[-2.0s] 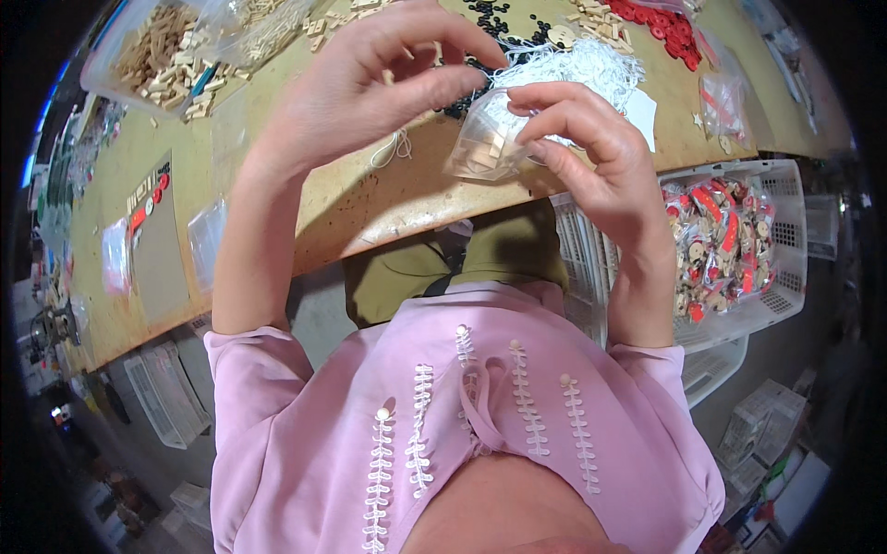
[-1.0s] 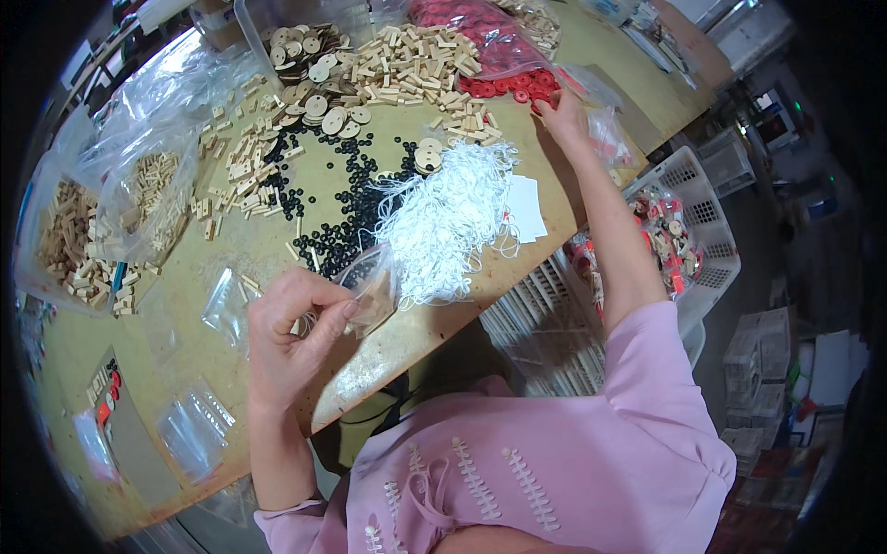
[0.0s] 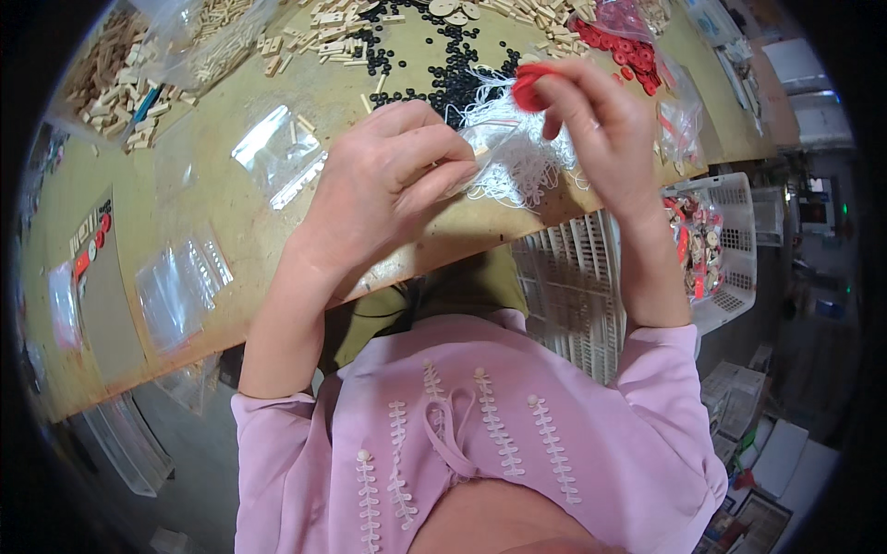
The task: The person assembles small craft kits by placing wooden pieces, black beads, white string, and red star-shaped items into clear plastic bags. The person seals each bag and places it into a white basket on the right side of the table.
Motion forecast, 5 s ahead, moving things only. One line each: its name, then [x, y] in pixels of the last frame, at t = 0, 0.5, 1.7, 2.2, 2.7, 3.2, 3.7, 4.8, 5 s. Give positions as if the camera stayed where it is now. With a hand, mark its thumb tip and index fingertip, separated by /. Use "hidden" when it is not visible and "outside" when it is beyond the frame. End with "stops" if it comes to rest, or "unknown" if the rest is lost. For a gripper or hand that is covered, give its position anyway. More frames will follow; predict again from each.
clear zip bag of kit parts: [478, 152] [457, 173] [441, 152] [464, 156] [439, 191] [446, 182] [444, 180] [455, 147] [454, 148]
red discs: [529, 87] [485, 143] [449, 152] hidden hidden hidden hidden hidden hidden
red flag sticker with yellow stars: hidden hidden [603, 147] [540, 85] [469, 169] [481, 141] [463, 160] [491, 109] [495, 107]
left hand: [465, 168]/[455, 159] [462, 160]/[454, 148] [435, 143]/[430, 136] [461, 160]/[453, 151] [456, 157]/[451, 145] [451, 152]/[444, 141] [451, 145]/[436, 136] [443, 136]/[450, 100] [444, 133]/[461, 106]
right hand: [539, 84]/[533, 75] [502, 151]/[497, 124] [632, 154]/[630, 145] [600, 74]/[588, 59] [502, 131]/[493, 129] [511, 116]/[507, 120] [488, 138]/[484, 128] [510, 97]/[491, 95] [515, 98]/[492, 94]

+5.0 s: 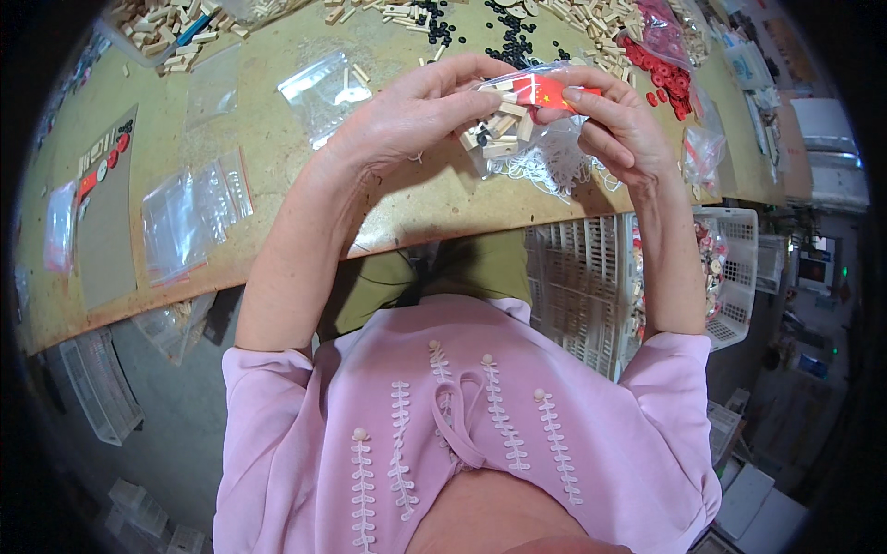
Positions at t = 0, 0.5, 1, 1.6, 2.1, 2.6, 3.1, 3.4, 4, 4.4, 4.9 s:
clear zip bag of kit parts: [504, 122] [509, 126] [511, 129] [496, 138] [502, 132] [494, 146] [501, 146] [503, 169] [482, 156] [479, 169] [472, 162]
red discs: hidden hidden hidden hidden hidden hidden [524, 135] [517, 177] [489, 147] [483, 163] [476, 161]
red flag sticker with yellow stars: [549, 93] [542, 99] [546, 104] [531, 114] [533, 108] [507, 133] [509, 152] [503, 184] hidden hidden hidden
knotted white string loop: hidden hidden hidden hidden hidden hidden [405, 135] [409, 131] [511, 111] [480, 182] [483, 167]
left hand: [502, 104]/[518, 85] [487, 105]/[504, 101] [498, 106]/[509, 103] [491, 102]/[508, 103] [511, 93]/[512, 98] [513, 99]/[508, 102] [463, 51]/[464, 56] [396, 120]/[394, 106] [482, 121]/[485, 97] [479, 202]/[472, 166] [468, 180]/[461, 129]
right hand: [568, 89]/[548, 81] [564, 99]/[549, 88] [564, 105]/[552, 92] [544, 115]/[528, 104] [551, 101]/[548, 92] [532, 118]/[524, 119] [544, 132]/[539, 127] [546, 177]/[545, 160] [508, 169]/[512, 158] [500, 195]/[497, 182] [500, 177]/[498, 165]

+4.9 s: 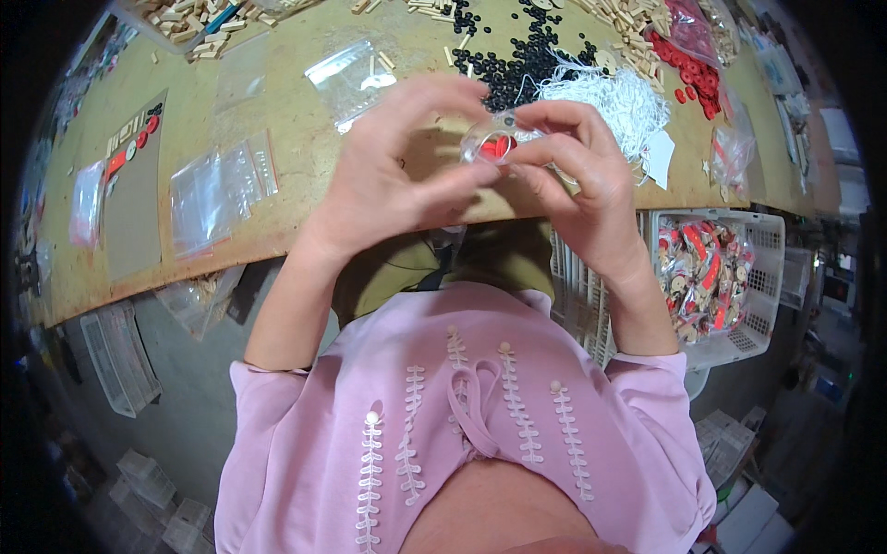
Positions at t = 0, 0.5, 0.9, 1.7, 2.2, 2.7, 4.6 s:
clear zip bag of kit parts: [491, 147] [480, 164] [476, 169] [495, 212] [503, 232] [686, 240] hidden
red flag sticker with yellow stars: hidden [479, 168] [477, 180] [499, 216] hidden hidden hidden
knotted white string loop: [499, 150] [457, 175] hidden hidden hidden hidden hidden
clear zip bag: hidden hidden hidden hidden hidden [212, 195] [339, 188]
left hand: [486, 164]/[480, 114] [458, 136]/[462, 139] [467, 145]/[463, 139] [446, 179]/[441, 180] [475, 219]/[461, 205] [242, 176]/[222, 184] [364, 179]/[353, 150]
right hand: [520, 163]/[517, 150] [526, 133]/[518, 118] [513, 135]/[506, 131] [551, 202]/[539, 201] [548, 222]/[542, 219] [705, 208]/[700, 206] [382, 171]/[394, 185]

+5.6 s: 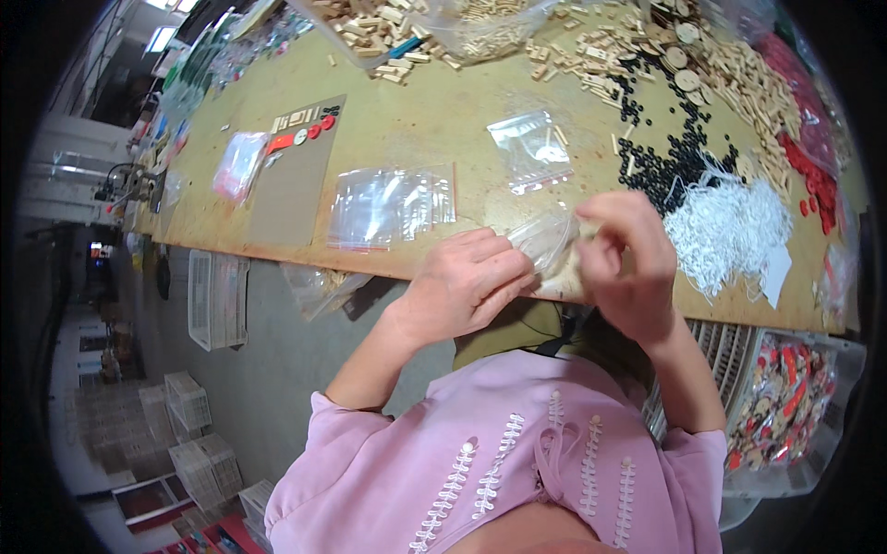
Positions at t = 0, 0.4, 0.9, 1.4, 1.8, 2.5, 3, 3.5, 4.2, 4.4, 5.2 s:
clear zip bag: [545, 247] [511, 219] [517, 214] [517, 212] [515, 165] [524, 153] [542, 161] [520, 165] [504, 183] [506, 186] [540, 162]
flat wooden strip: hidden hidden [406, 84] [433, 103] [492, 102] [556, 181] hidden hidden hidden hidden [564, 196]
small wooden blocks with holes: hidden hidden hidden hidden hidden [523, 52] [558, 114] [557, 177] [559, 197] [565, 205] [565, 182]
small wooden dowels: hidden hidden hidden hidden hidden hidden hidden hidden [595, 102] [592, 106] [541, 85]
left hand: [527, 284]/[518, 277] [427, 134]/[438, 110] [404, 97]/[403, 70] [423, 112]/[436, 90] [479, 106]/[482, 80] [534, 59]/[526, 46] [546, 108]/[552, 96] [558, 87]/[564, 79] [588, 103]/[588, 95] [584, 106]/[582, 97] [542, 92]/[541, 88]
right hand: [576, 229]/[578, 228] [539, 212]/[526, 200] [539, 200]/[533, 193] [542, 195]/[537, 187] [555, 172]/[551, 167] [566, 157]/[565, 150] [576, 145]/[576, 136] [562, 162]/[560, 153] [554, 172]/[552, 165] [554, 170]/[549, 165] [574, 144]/[572, 136]

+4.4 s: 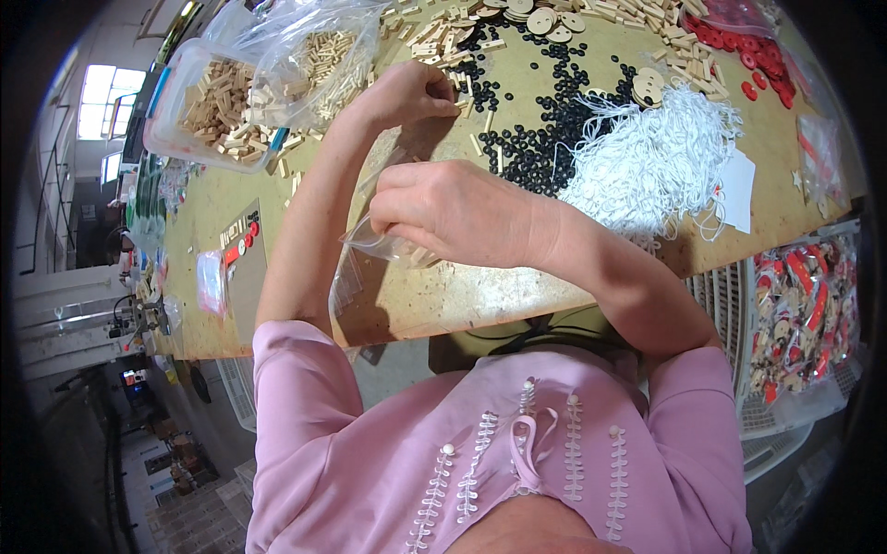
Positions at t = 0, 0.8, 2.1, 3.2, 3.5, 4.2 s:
clear zip bag: [388, 241] [401, 210] [394, 205] [534, 295] stops
small wooden blocks with holes: [419, 255] [419, 226] [413, 215] [538, 327] stops
small wooden dowels: [459, 104] [362, 141] hidden hidden hidden hidden
handful of black beads: hidden hidden hidden [557, 117] [544, 109] [529, 129]
left hand: [450, 109]/[446, 100] [364, 149]/[366, 143] [320, 163]/[327, 157] [556, 130]/[561, 102] [551, 114]/[549, 101] [485, 102]/[549, 104]
right hand: [391, 229]/[387, 225] [410, 186]/[406, 178] [410, 174]/[401, 166] [553, 271]/[553, 267] [555, 269]/[554, 265] [562, 269]/[559, 266]

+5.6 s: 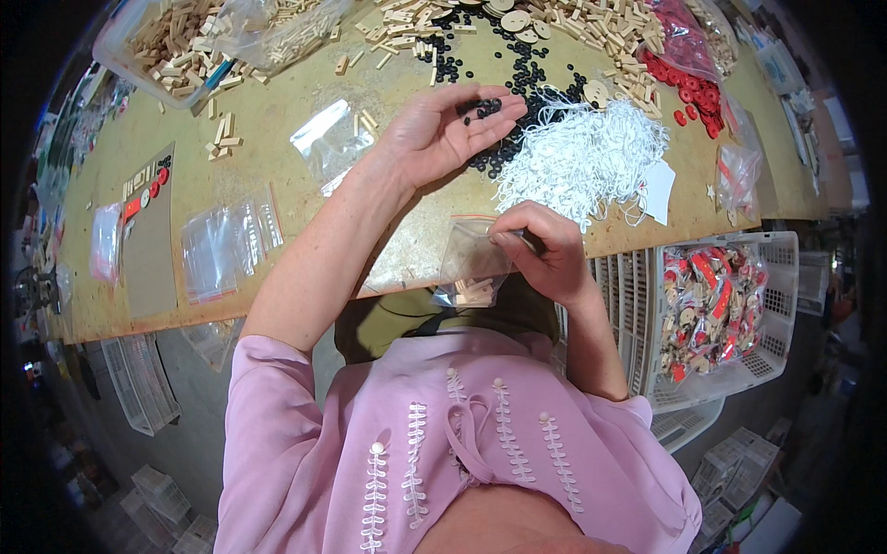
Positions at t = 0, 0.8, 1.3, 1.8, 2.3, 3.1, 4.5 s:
clear zip bag: [473, 262] [473, 261] [473, 262] [473, 262] [475, 261] [448, 181] [543, 192]
small wooden blocks with holes: [474, 291] [473, 290] [473, 291] [474, 291] [477, 290] [449, 204] [543, 212]
handful of black beads: [484, 109] [488, 116] [476, 108] [475, 107] [475, 100] [438, 93] [531, 197]
left hand: [471, 84]/[504, 91] [488, 96]/[511, 104] [449, 74]/[510, 82] [445, 69]/[510, 79] [441, 64]/[507, 73] [401, 16]/[487, 48] [512, 28]/[500, 16]
right hand: [498, 237]/[500, 233] [498, 237]/[500, 233] [499, 238]/[501, 234] [500, 236]/[501, 231] [500, 233]/[503, 228] [458, 158]/[459, 149] [577, 203]/[575, 193]

